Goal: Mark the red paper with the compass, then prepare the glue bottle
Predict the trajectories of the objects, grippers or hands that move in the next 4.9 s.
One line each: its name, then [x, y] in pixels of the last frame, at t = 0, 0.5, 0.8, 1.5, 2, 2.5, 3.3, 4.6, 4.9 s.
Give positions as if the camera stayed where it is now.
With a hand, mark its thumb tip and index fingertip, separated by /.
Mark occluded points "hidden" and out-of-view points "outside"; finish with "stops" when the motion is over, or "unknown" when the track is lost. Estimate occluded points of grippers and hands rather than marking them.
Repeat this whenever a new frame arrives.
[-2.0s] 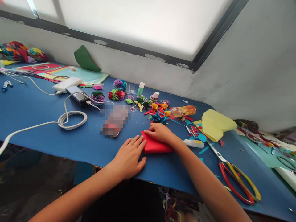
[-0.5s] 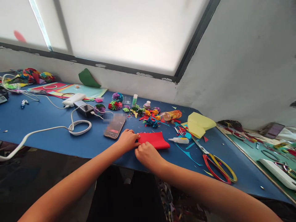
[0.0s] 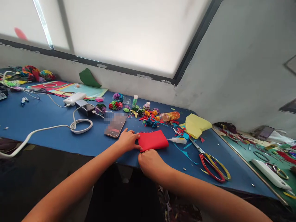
folded red paper: [153, 140] [154, 140] [154, 142] [156, 142] [162, 139] [165, 137] [185, 156] [152, 139] [151, 136]
blue and silver drawing compass: [177, 131] [177, 131] [177, 131] [177, 131] [177, 131] [177, 131] [177, 131] [178, 131] [180, 121]
left hand: [139, 142]/[139, 137] [139, 143]/[139, 137] [138, 143]/[139, 137] [137, 141]/[138, 136] [148, 149]/[150, 144] [155, 150]/[157, 146] [163, 143]/[162, 144] [158, 154]/[156, 133] [156, 162]/[160, 149]
right hand: [139, 165]/[138, 157] [150, 162]/[149, 155] [167, 160]/[166, 153] [170, 155]/[170, 149] [154, 152]/[152, 146] [160, 150]/[157, 144] [188, 144]/[179, 141] [181, 133]/[182, 130] [186, 120]/[184, 119]

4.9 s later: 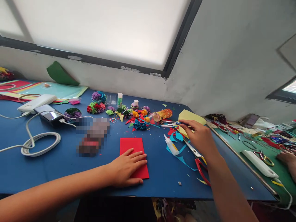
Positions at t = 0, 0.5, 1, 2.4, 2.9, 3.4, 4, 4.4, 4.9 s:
blue and silver drawing compass: [172, 124] [143, 124] [136, 146] [136, 148] [140, 137] [138, 139] [133, 146] [141, 143] [140, 139]
left hand: [144, 184]/[150, 163] [127, 133]/[126, 139] [133, 146]/[136, 139] [134, 151]/[134, 145] [131, 153]/[131, 136] [130, 155]/[130, 142] [130, 165]/[129, 138] unknown
right hand: [179, 124]/[177, 121] [152, 118]/[149, 118] [139, 132]/[139, 136] [137, 133]/[138, 134] [141, 131]/[142, 132] [138, 134]/[139, 135] [134, 141]/[133, 143] [143, 138]/[137, 143] [147, 132]/[142, 137]

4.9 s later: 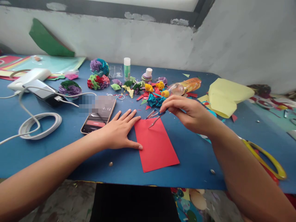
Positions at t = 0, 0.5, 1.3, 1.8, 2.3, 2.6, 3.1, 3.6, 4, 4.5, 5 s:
blue and silver drawing compass: [155, 117] [153, 128] [146, 124] [146, 126] [150, 120] [146, 120] [147, 129] [158, 120] [155, 117] [162, 134] [161, 140]
right hand: [170, 107]/[162, 114] [153, 122]/[153, 124] [150, 119]/[153, 123] [147, 115]/[151, 119] [148, 109]/[162, 116] [142, 111]/[151, 117] [154, 125]/[153, 130] [165, 108]/[159, 117] [162, 107]/[157, 116] [166, 122]/[163, 125] [164, 130]/[162, 132]

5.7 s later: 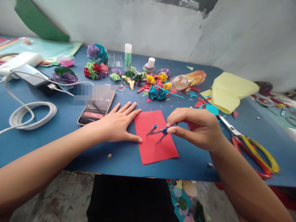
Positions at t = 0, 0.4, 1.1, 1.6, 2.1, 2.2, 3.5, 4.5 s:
blue and silver drawing compass: [160, 132] [162, 134] [162, 133] [161, 134] [168, 149] [168, 149] [163, 146] [153, 136]
right hand: [165, 130]/[170, 130] [165, 135]/[172, 135] [164, 134]/[170, 135] [165, 135]/[170, 134] [173, 143]/[171, 150] [174, 144]/[172, 151] [168, 135]/[190, 148] [154, 126]/[152, 129]

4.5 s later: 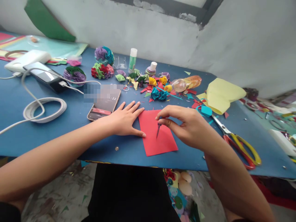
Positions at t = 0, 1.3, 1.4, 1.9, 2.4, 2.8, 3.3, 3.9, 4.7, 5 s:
blue and silver drawing compass: [159, 128] [168, 145] [166, 144] [168, 127] [174, 143] [169, 143] [172, 108] [164, 108] [162, 108] [158, 106]
right hand: [160, 119]/[158, 122] [174, 142]/[170, 152] [169, 136]/[165, 142] [177, 123]/[177, 121] [177, 143]/[184, 147] [164, 132]/[177, 138] [178, 96]/[179, 100] [164, 96]/[164, 98] [162, 98]/[160, 101] [165, 99]/[161, 100]

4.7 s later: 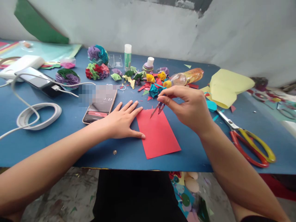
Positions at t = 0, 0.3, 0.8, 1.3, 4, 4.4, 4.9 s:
folded red paper: [158, 133] [158, 133] [158, 133] [158, 133] [158, 133] [158, 130] [156, 141]
blue and silver drawing compass: [159, 108] [154, 105] [160, 114] [147, 113] [175, 105] stops
small white glue bottle with nozzle: [199, 120] [199, 120] [199, 120] [199, 120] [199, 120] [265, 123] [197, 99]
right hand: [159, 97]/[157, 99] [162, 97]/[158, 98] [167, 109]/[169, 111] [145, 102]/[158, 105] [211, 88]/[210, 85] [201, 108]/[200, 105] [175, 116]/[167, 100]

